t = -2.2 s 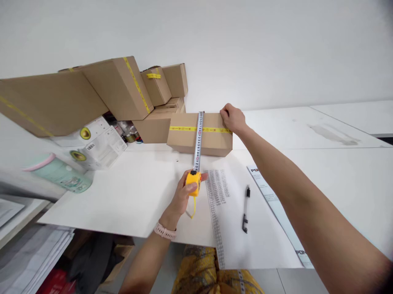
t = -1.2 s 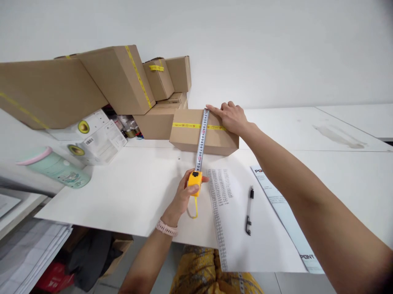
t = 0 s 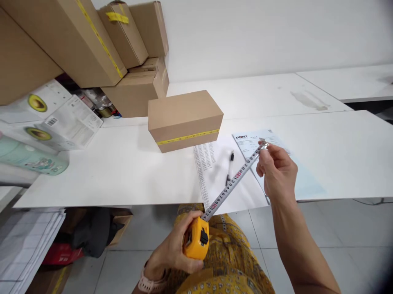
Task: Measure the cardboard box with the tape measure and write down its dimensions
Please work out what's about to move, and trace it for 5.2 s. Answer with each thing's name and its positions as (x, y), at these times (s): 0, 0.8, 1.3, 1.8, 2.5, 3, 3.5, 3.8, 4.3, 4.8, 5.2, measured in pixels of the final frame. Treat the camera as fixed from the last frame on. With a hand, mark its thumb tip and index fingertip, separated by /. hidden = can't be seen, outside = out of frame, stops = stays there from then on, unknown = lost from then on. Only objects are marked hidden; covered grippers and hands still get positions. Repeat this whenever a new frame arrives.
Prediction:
yellow tape measure: (196, 238) (190, 231) (166, 168) stops
black and clear pen: (230, 168) (230, 168) (234, 171) (245, 171) (233, 170) (231, 171) (232, 170) (231, 170) (231, 171) (232, 169) (231, 160)
left hand: (201, 268)/(202, 214) (199, 243)/(180, 202) (170, 173)/(163, 154) (211, 202)/(210, 181) (207, 195)/(206, 181) stops
right hand: (262, 148)/(260, 144) (235, 199)/(241, 214) (231, 163)/(228, 156) (230, 160)/(227, 170) (208, 168)/(215, 172) (207, 168)/(213, 173) (208, 168)/(215, 173) (208, 169)/(215, 173) (209, 168)/(216, 173) (209, 168)/(217, 173) (208, 163)/(214, 165)

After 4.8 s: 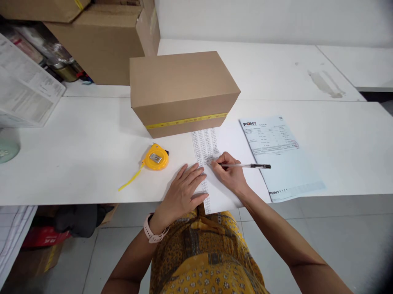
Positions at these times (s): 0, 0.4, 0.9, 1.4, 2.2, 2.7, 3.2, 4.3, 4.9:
yellow tape measure: (156, 158) (156, 158) (156, 158) (156, 158) (156, 158) (156, 158) (156, 158) (159, 158) (191, 210)
black and clear pen: (241, 165) (242, 156) (238, 155) (237, 155) (238, 155) (238, 155) (239, 155) (245, 164) (251, 171)
left hand: (207, 192)/(208, 177) (206, 192)/(207, 178) (207, 192)/(208, 178) (207, 192)/(208, 178) (207, 192)/(207, 178) (207, 192)/(207, 177) (207, 192)/(207, 178) (167, 162)/(159, 148) (192, 219)/(191, 191)
right hand: (211, 162)/(220, 167) (212, 156)/(218, 158) (211, 158)/(218, 163) (212, 159)/(218, 164) (212, 159)/(219, 164) (212, 159)/(219, 164) (212, 158)/(220, 163) (256, 153)/(244, 145) (223, 196)/(215, 191)

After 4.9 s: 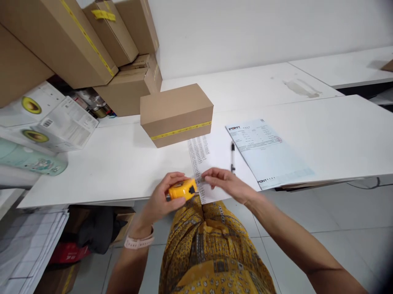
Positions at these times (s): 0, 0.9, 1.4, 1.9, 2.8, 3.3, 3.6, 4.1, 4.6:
small cardboard box with yellow tape: (177, 114) (177, 114) (177, 114) (177, 114) (177, 114) (177, 114) (177, 114) (174, 114) (176, 104)
yellow tape measure: (183, 190) (121, 111) (124, 110) (147, 136) (181, 128) (182, 128) (186, 143) (138, 141) (131, 124)
left hand: (184, 196)/(184, 178) (118, 104)/(122, 102) (121, 103)/(126, 103) (148, 137)/(155, 123) (180, 111)/(187, 116) (183, 116)/(189, 117) (193, 141)/(188, 130) (136, 140)/(137, 132) (135, 122)/(131, 107)
right hand: (205, 177)/(203, 178) (203, 93)/(206, 92) (199, 93)/(201, 98) (195, 79)/(197, 83) (177, 77)/(176, 87) (173, 84)/(173, 91) (177, 81)/(179, 94) (211, 102)/(206, 102) (198, 78)/(203, 76)

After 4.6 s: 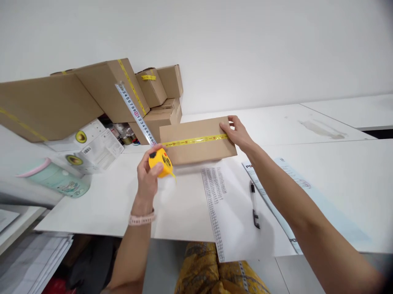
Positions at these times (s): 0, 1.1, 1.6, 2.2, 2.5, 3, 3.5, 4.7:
small cardboard box with yellow tape: (198, 140) (198, 139) (198, 139) (197, 139) (197, 140) (196, 141) (195, 140) (194, 157)
yellow tape measure: (160, 163) (207, 192) (206, 189) (204, 164) (204, 167) (203, 170) (202, 170) (198, 237)
left hand: (164, 162)/(162, 146) (213, 195)/(213, 179) (211, 193)/(212, 175) (208, 156)/(210, 152) (207, 160)/(210, 157) (205, 163)/(209, 159) (204, 164)/(208, 159) (203, 258)/(204, 213)

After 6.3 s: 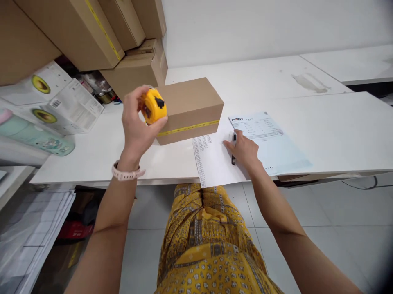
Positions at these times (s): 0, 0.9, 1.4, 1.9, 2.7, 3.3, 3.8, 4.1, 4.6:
yellow tape measure: (154, 107) (161, 99) stops
black and clear pen: (234, 148) (220, 135) (223, 132) (224, 135) (224, 135) (224, 135) (224, 131) stops
left hand: (167, 117)/(149, 90) (200, 161)/(203, 158) (199, 153)/(200, 156) stops
right hand: (228, 139)/(234, 132) (205, 138)/(207, 143) (209, 141)/(211, 145) (209, 144)/(216, 147) stops

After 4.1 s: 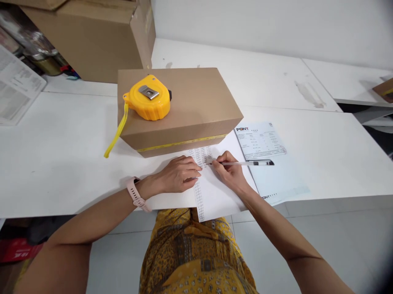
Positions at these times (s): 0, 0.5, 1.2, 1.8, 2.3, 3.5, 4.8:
yellow tape measure: (149, 98) (149, 98) (149, 98) (149, 98) (149, 98) (149, 98) (187, 222)
black and clear pen: (242, 163) (239, 162) (239, 161) (240, 160) (240, 160) (231, 169) (253, 191)
left hand: (197, 176)/(200, 178) (197, 176)/(199, 179) (197, 176)/(199, 179) (197, 176)/(199, 179) (197, 176)/(199, 179) (194, 174)/(200, 174) (189, 241)/(184, 202)
right hand: (212, 162)/(219, 166) (211, 164)/(218, 167) (212, 163)/(219, 166) (213, 163)/(220, 166) (213, 163)/(220, 166) (246, 161)/(235, 147) (221, 221)/(200, 199)

